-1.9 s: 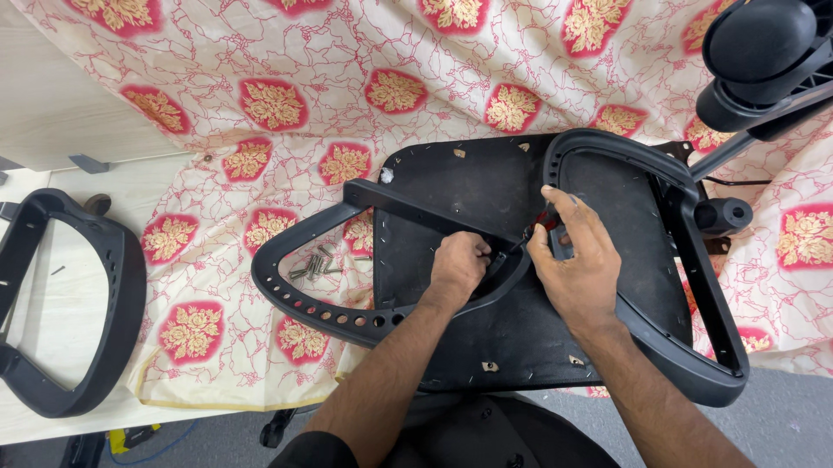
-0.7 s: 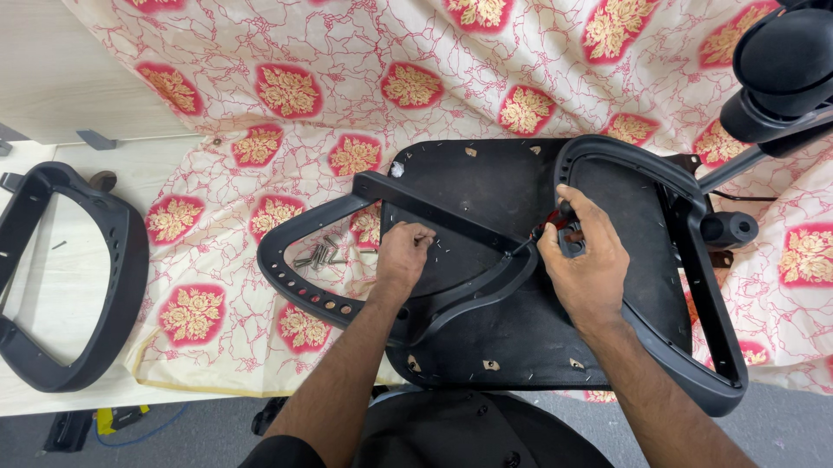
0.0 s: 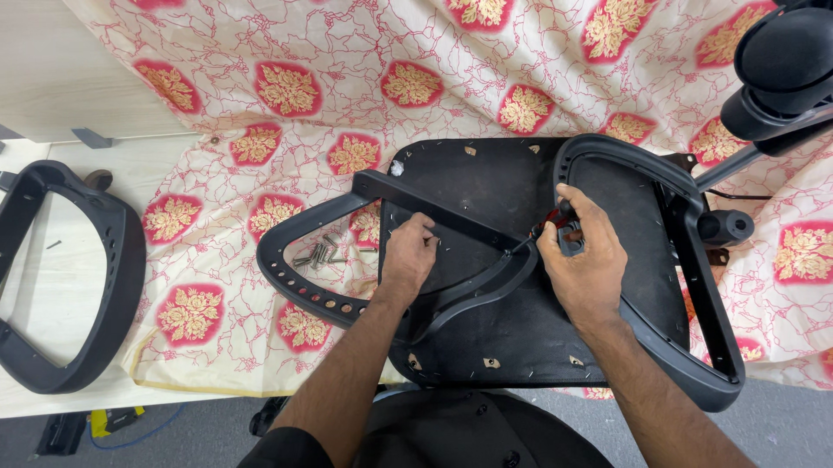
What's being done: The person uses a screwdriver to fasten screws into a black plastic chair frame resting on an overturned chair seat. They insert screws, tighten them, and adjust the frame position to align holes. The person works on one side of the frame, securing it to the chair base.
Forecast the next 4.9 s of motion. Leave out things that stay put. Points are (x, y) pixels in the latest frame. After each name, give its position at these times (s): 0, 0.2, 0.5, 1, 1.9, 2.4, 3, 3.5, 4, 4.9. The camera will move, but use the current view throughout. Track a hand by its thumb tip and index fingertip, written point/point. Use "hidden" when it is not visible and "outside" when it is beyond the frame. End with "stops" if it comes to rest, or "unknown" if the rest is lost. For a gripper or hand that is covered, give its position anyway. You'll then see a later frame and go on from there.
black plastic armrest frame with holes: (394, 257) (394, 257) (394, 257) (394, 257) (394, 257) (394, 259) (397, 258) (419, 253) (435, 249) (447, 245)
screwdriver with dark red handle: (549, 224) (542, 226) (523, 234) (525, 228) (525, 230) (527, 231) (533, 237) (548, 251) (579, 253) (544, 315)
left hand: (435, 238)/(431, 224) (444, 251)/(436, 230) (449, 246)/(444, 230) (436, 240)/(438, 234) (421, 227)/(412, 224) (423, 303)/(404, 292) (408, 321)/(378, 311) (455, 322)/(419, 295) (494, 309)/(448, 289) (347, 269)/(327, 256)
right hand: (548, 225)/(562, 187) (542, 227)/(554, 193) (515, 237)/(521, 206) (519, 233)/(528, 200) (520, 235)/(528, 201) (522, 236)/(532, 203) (528, 242)/(529, 214) (523, 249)/(540, 211) (560, 229)/(572, 212) (511, 271)/(529, 255)

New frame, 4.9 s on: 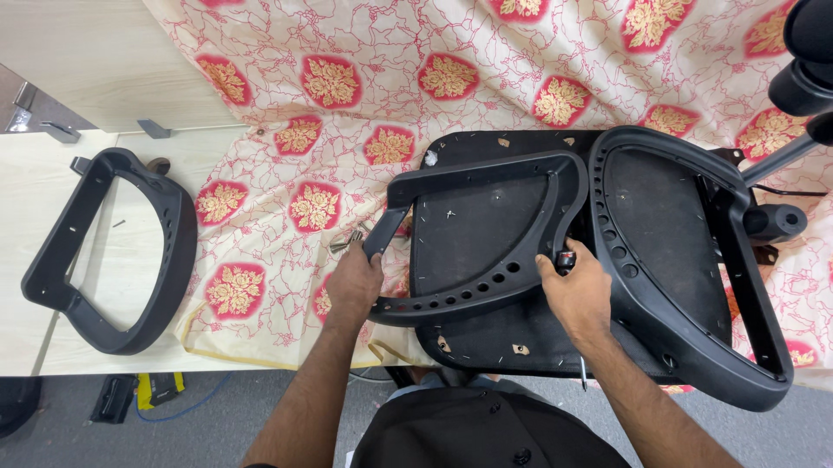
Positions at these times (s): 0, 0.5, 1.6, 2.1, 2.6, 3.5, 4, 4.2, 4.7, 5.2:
black plastic armrest frame with holes: (476, 235) (478, 236) (481, 223) (478, 214) (484, 206) (478, 207) stops
screwdriver with dark red handle: (573, 306) (580, 296) (587, 256) (568, 247) (567, 260) (554, 240) (480, 240) (479, 242) (477, 246) (468, 241)
left hand: (379, 257)/(360, 244) (371, 252)/(363, 261) (387, 261)/(389, 282) (404, 271)/(401, 282) (428, 270)/(418, 285) (445, 284)/(420, 246) (469, 308)/(477, 301) (470, 302)/(472, 298) (471, 303)/(478, 296) (473, 299)/(478, 295)
right hand: (540, 260)/(558, 246) (554, 254)/(558, 239) (563, 221)/(571, 195) (549, 210)/(574, 171) (539, 222)/(566, 191) (550, 195)/(546, 175) (467, 216)/(462, 189) (469, 219)/(464, 193) (461, 231)/(455, 207) (452, 237)/(446, 196)

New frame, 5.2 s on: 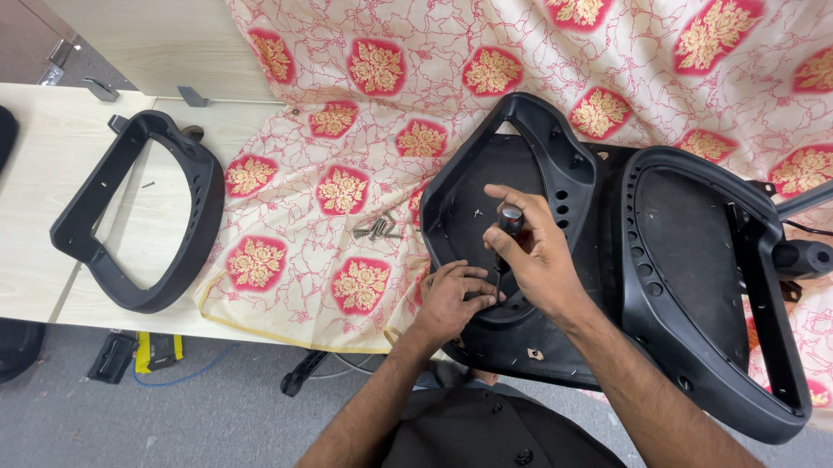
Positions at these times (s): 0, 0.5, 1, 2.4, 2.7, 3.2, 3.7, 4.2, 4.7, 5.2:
screwdriver with dark red handle: (505, 242) (500, 254) (520, 253) (513, 247) (515, 249) (522, 251) (523, 259) (519, 266) (509, 270) (502, 269)
left hand: (494, 302)/(499, 298) (486, 301)/(491, 295) (475, 267)/(483, 266) (529, 253)/(519, 212) (518, 250)/(526, 199) (534, 259)/(526, 208) (532, 263)/(512, 223) (529, 271)/(518, 221) (528, 271)/(514, 231) (514, 267)/(513, 222)
right hand: (489, 236)/(489, 195) (495, 251)/(502, 214) (509, 242)/(532, 211) (503, 248)/(521, 222) (516, 242)/(523, 215) (523, 245)/(529, 221) (526, 256)/(526, 230) (515, 263)/(522, 233) (515, 259)/(517, 237) (505, 263)/(512, 238)

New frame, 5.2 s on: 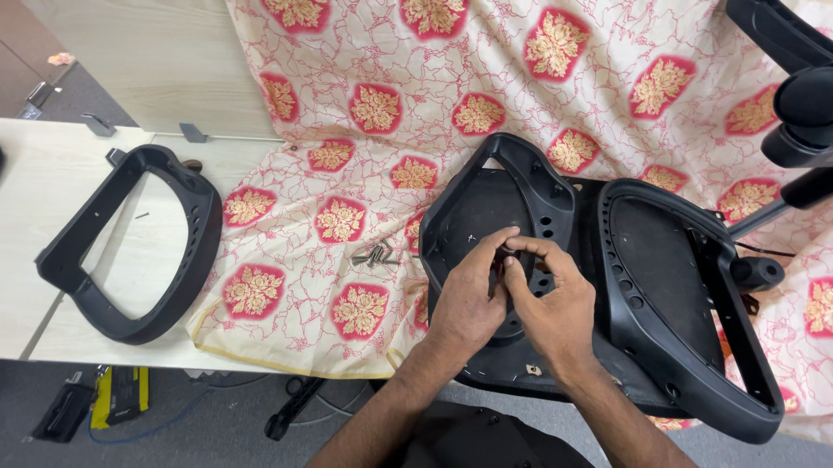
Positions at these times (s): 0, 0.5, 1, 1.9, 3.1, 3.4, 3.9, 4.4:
screwdriver with dark red handle: (504, 270) (496, 272) (504, 266) (506, 261) (517, 258) (510, 266) stops
left hand: (514, 270)/(513, 229) (513, 270)/(502, 223) (520, 268)/(504, 224) (519, 262)/(510, 225) (526, 271)/(514, 227) (522, 268)/(510, 229) (534, 270)/(506, 246) (528, 265)/(516, 236)
right hand: (507, 263)/(512, 242) (496, 262)/(498, 240) (507, 254)/(507, 233) (510, 254)/(512, 236) (526, 249)/(522, 232) (515, 261)/(517, 242) (518, 264)/(517, 246) (523, 262)/(524, 246)

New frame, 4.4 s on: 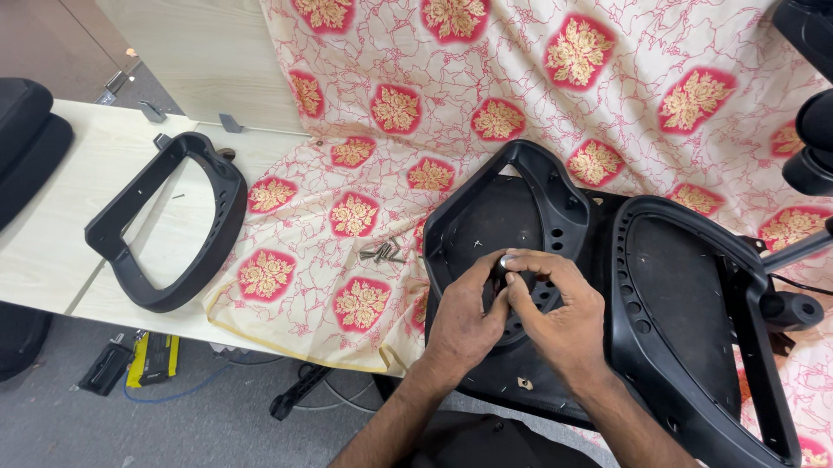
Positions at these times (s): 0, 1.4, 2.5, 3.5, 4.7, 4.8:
left hand: (517, 284)/(509, 253) (514, 288)/(507, 249) (517, 291)/(507, 259) (514, 280)/(508, 246) (506, 293)/(523, 238) (507, 292)/(521, 241)

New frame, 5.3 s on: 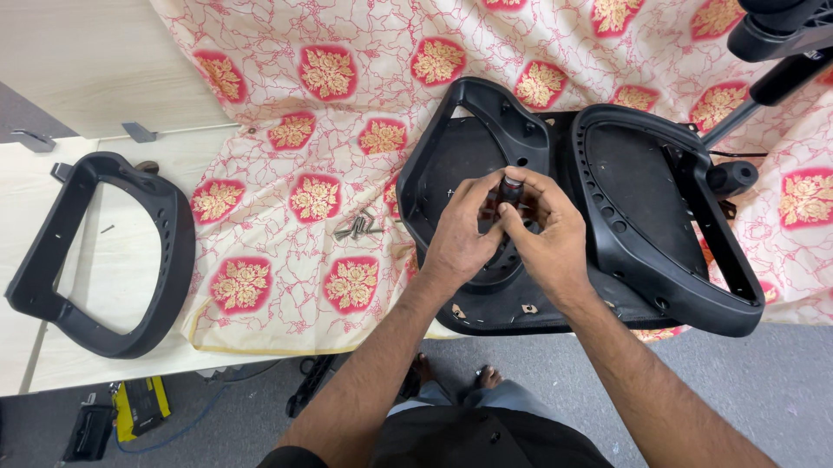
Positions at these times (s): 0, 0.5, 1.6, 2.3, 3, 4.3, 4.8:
screwdriver with dark red handle: (505, 208) (505, 208) (505, 213) (506, 207) (498, 201) stops
left hand: (509, 217)/(506, 169) (505, 204)/(501, 167) (508, 210)/(504, 174) (515, 219)/(512, 171) (507, 207)/(499, 162) (508, 208)/(487, 168) (507, 212)/(496, 161)
right hand: (501, 211)/(508, 173) (497, 205)/(509, 167) (498, 206)/(508, 178) (497, 203)/(513, 173) (493, 198)/(504, 167) (489, 192)/(494, 164) (491, 189)/(498, 160)

